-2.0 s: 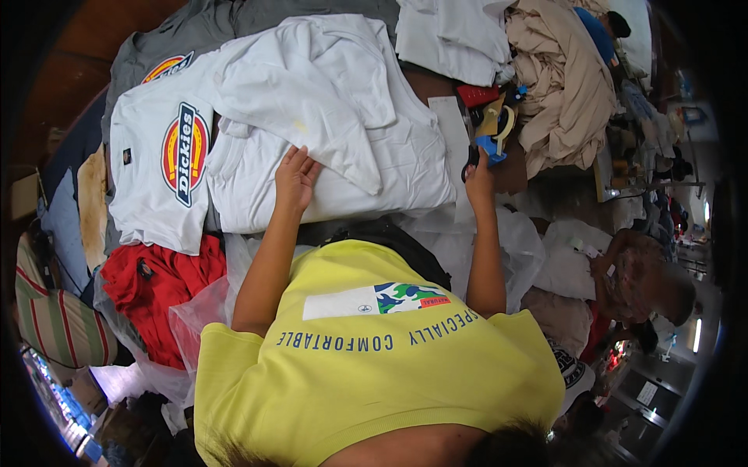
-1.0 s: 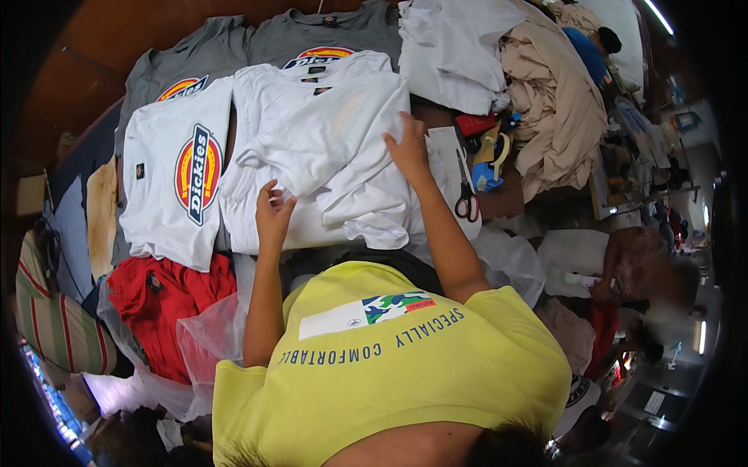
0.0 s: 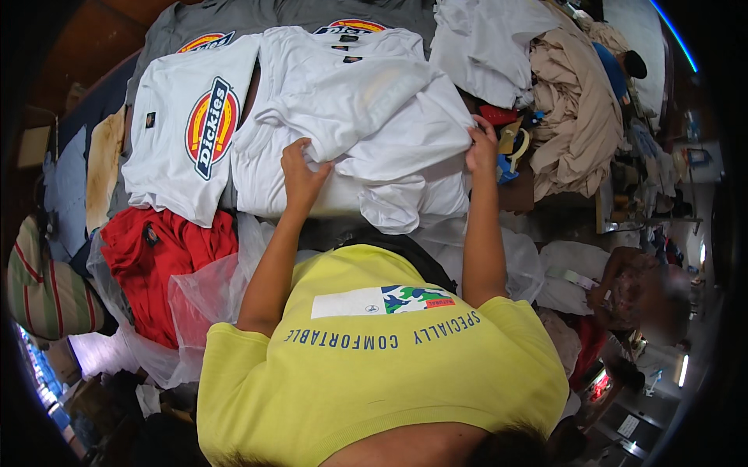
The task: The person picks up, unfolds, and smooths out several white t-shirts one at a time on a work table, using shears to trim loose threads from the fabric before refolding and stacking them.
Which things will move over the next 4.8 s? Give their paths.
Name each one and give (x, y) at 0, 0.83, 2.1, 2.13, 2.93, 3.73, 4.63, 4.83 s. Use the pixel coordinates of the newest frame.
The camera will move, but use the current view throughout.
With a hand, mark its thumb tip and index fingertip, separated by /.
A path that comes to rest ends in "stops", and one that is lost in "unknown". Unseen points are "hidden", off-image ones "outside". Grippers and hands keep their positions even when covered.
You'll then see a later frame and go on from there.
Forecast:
white sleeveless t-shirt: (368, 131) (355, 181) (348, 183) (347, 184) (346, 177) (350, 177) (367, 171) (368, 169)
left hand: (329, 165)/(307, 140) (263, 217)/(257, 216) (253, 136)/(251, 134) (252, 135)/(251, 133) (257, 139)/(254, 133) (255, 140)/(253, 134) (365, 102)/(365, 89) (418, 115)/(416, 104)
right hand: (467, 127)/(475, 115) (456, 218)/(456, 207) (433, 173)/(433, 148) (430, 172)/(430, 149) (425, 146)/(422, 154) (424, 147)/(421, 155) (440, 134)/(418, 144) (436, 136)/(417, 146)

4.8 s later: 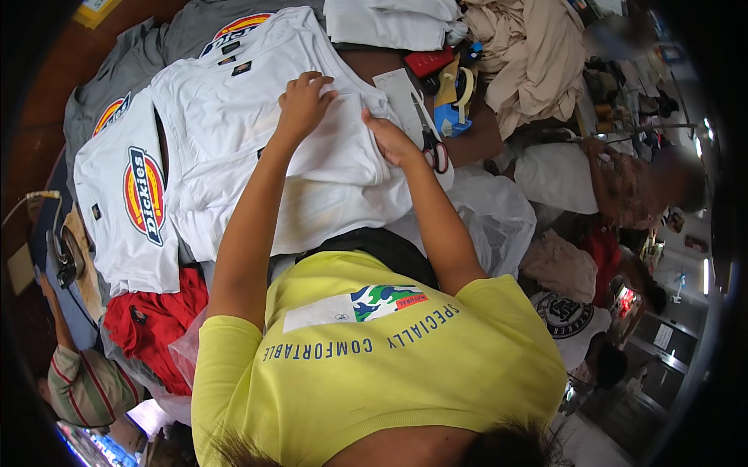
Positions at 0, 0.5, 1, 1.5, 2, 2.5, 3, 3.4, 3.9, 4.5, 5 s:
white sleeveless t-shirt: (302, 173) (315, 166) (308, 168) (309, 168) (290, 169) (296, 189) (297, 197) (288, 198) (282, 200) (273, 203) (259, 201)
small piece of masking tape: hidden hidden hidden (459, 124) (433, 134) (352, 88) (296, 85) (310, 107) (323, 167) (307, 158) hidden
left hand: (334, 95)/(328, 84) (334, 84)/(328, 83) (336, 85)/(329, 83) (339, 91)/(325, 80) (349, 120)/(335, 110) (321, 146)/(326, 137) (309, 165)/(319, 170) (305, 175)/(306, 156) (312, 177)/(305, 148) (310, 182)/(296, 146) (302, 183)/(291, 151)
right hand: (364, 110)/(349, 125) (461, 113)/(465, 115) (467, 120)/(466, 120) (458, 126)/(461, 130) (414, 130)/(422, 122) (341, 103)/(351, 71) (289, 99)/(286, 67) (315, 124)/(314, 110) (330, 170)/(326, 126) (309, 159)/(312, 129) (320, 171)/(324, 120)

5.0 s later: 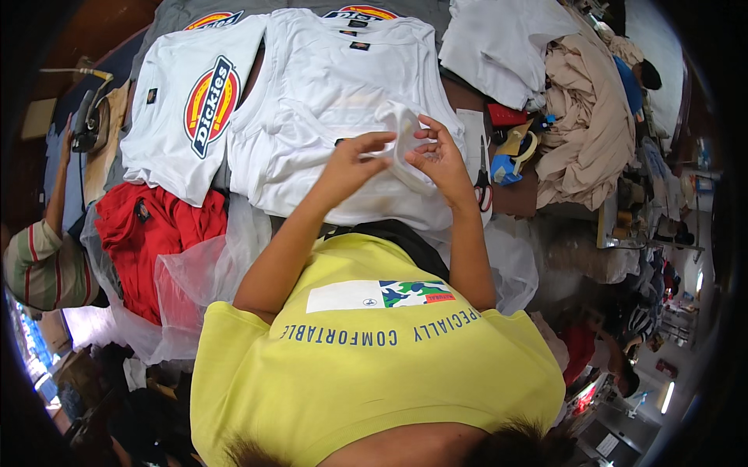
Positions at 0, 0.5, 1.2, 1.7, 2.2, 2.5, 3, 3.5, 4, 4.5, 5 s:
white sleeveless t-shirt: (333, 158) (356, 156) (334, 148) (334, 144) (337, 145) (339, 144) (343, 144) (342, 144) (356, 158) (362, 134) (373, 50)
left hand: (382, 160)/(383, 131) (265, 199)/(251, 191) (280, 215)/(281, 194) (279, 213)/(289, 177) (285, 216)/(304, 189) (283, 213)/(292, 184) (286, 186)/(271, 194) (275, 182)/(261, 190) (211, 160)/(209, 160) (155, 40)/(143, 17) outside
right hand: (402, 157)/(419, 120) (451, 92)/(459, 86) (323, 87)/(327, 74) (413, 126)/(419, 117) (421, 140)/(405, 108) (419, 139)/(408, 109) (413, 133)/(412, 136) (412, 128)/(411, 125) (426, 184)/(431, 190) (529, 122)/(529, 114) (570, 39)/(580, 6)

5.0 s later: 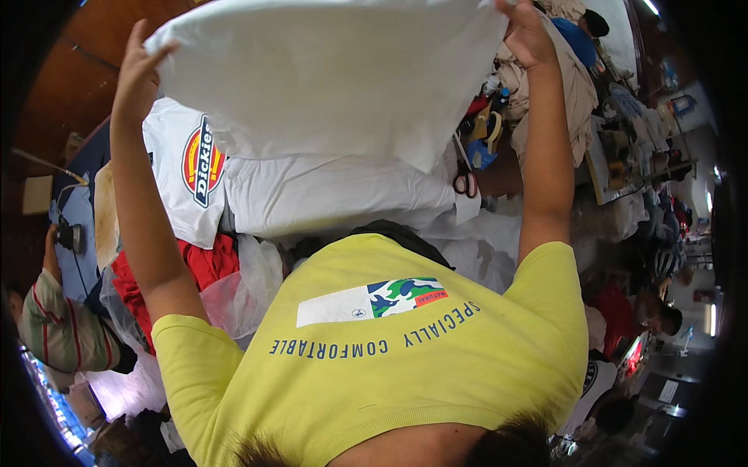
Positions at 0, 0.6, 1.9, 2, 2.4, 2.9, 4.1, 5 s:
white sleeveless t-shirt: (327, 76) (316, 54) (331, 188) (326, 190) (324, 180) (361, 63) (460, 17) (444, 61)
white sleeveless t-shirt: (333, 190) (333, 190) (333, 190) (333, 190) (333, 190) (333, 190) (333, 190) (316, 135)
left hand: (165, 38)/(156, 22) (160, 21)/outside (199, 285)/(185, 272) (199, 285)/(184, 270) (171, 287)/(168, 286) (271, 106)/(262, 83) (384, 42)/(393, 38) (248, 183)/(234, 171)
right hand: (484, 10)/outside outside (509, 205)/(513, 191) (507, 201)/(510, 186) (521, 182)/(524, 173) (375, 87)/(366, 61) (493, 49)/(487, 43) (441, 152)/(453, 142)

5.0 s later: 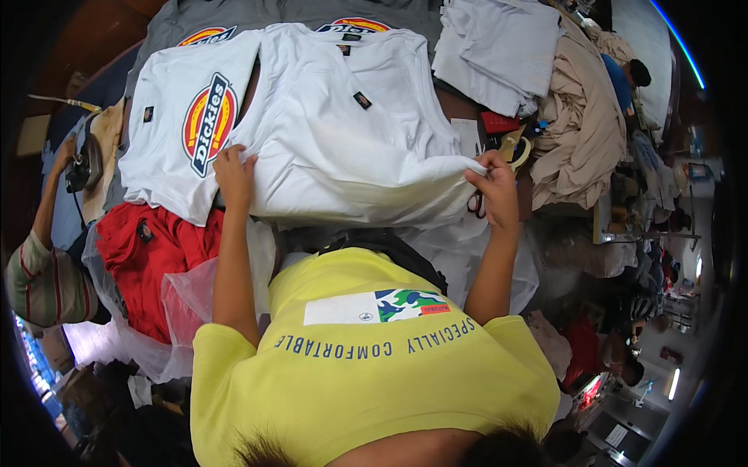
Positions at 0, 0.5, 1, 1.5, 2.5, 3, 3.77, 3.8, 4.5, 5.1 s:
white sleeveless t-shirt: (351, 152) (351, 188) (348, 124) (350, 128) (353, 117) (351, 119) (348, 118) (348, 118) (348, 118) (343, 113)
left hand: (253, 159)/(239, 144) (198, 150)/(195, 141) (207, 33)/(201, 28) (232, 205)/(241, 185) (232, 179)/(220, 174) (345, 202)/(350, 176) (304, 203)/(295, 178) (304, 203)/(296, 178) (290, 203)/(274, 189) (393, 164)/(399, 155)
right hand: (467, 176)/(482, 169) (550, 194)/(562, 193) (463, 55)/(488, 41) (439, 203)/(440, 185) (448, 166)/(454, 160) (384, 189)/(378, 171) (420, 189)/(419, 174) (423, 188)/(424, 173) (441, 181)/(442, 167) (443, 181)/(443, 167)

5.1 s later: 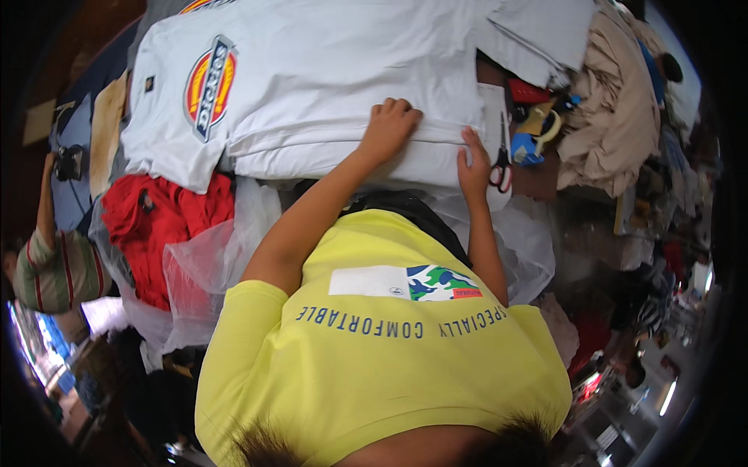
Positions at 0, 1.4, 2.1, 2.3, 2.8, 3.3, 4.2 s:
white sleeveless t-shirt: (356, 70) (339, 72) (335, 71) (339, 74) (337, 76) (338, 73) (334, 70)
black and red handled shears: (503, 161) (503, 152) (460, 155) (417, 155) (410, 153) (403, 146) (398, 138)
left hand: (412, 126)/(418, 116) (370, 131)/(368, 129) (376, 135)/(373, 127) (376, 137)/(373, 127) (377, 140)/(374, 129) (370, 136)/(368, 123) (367, 129)/(363, 116)
right hand: (465, 148)/(466, 133) (494, 160)/(500, 151) (462, 172)/(464, 146) (422, 181)/(427, 150) (414, 185)/(419, 150) (404, 184)/(414, 144) (400, 174)/(408, 137)

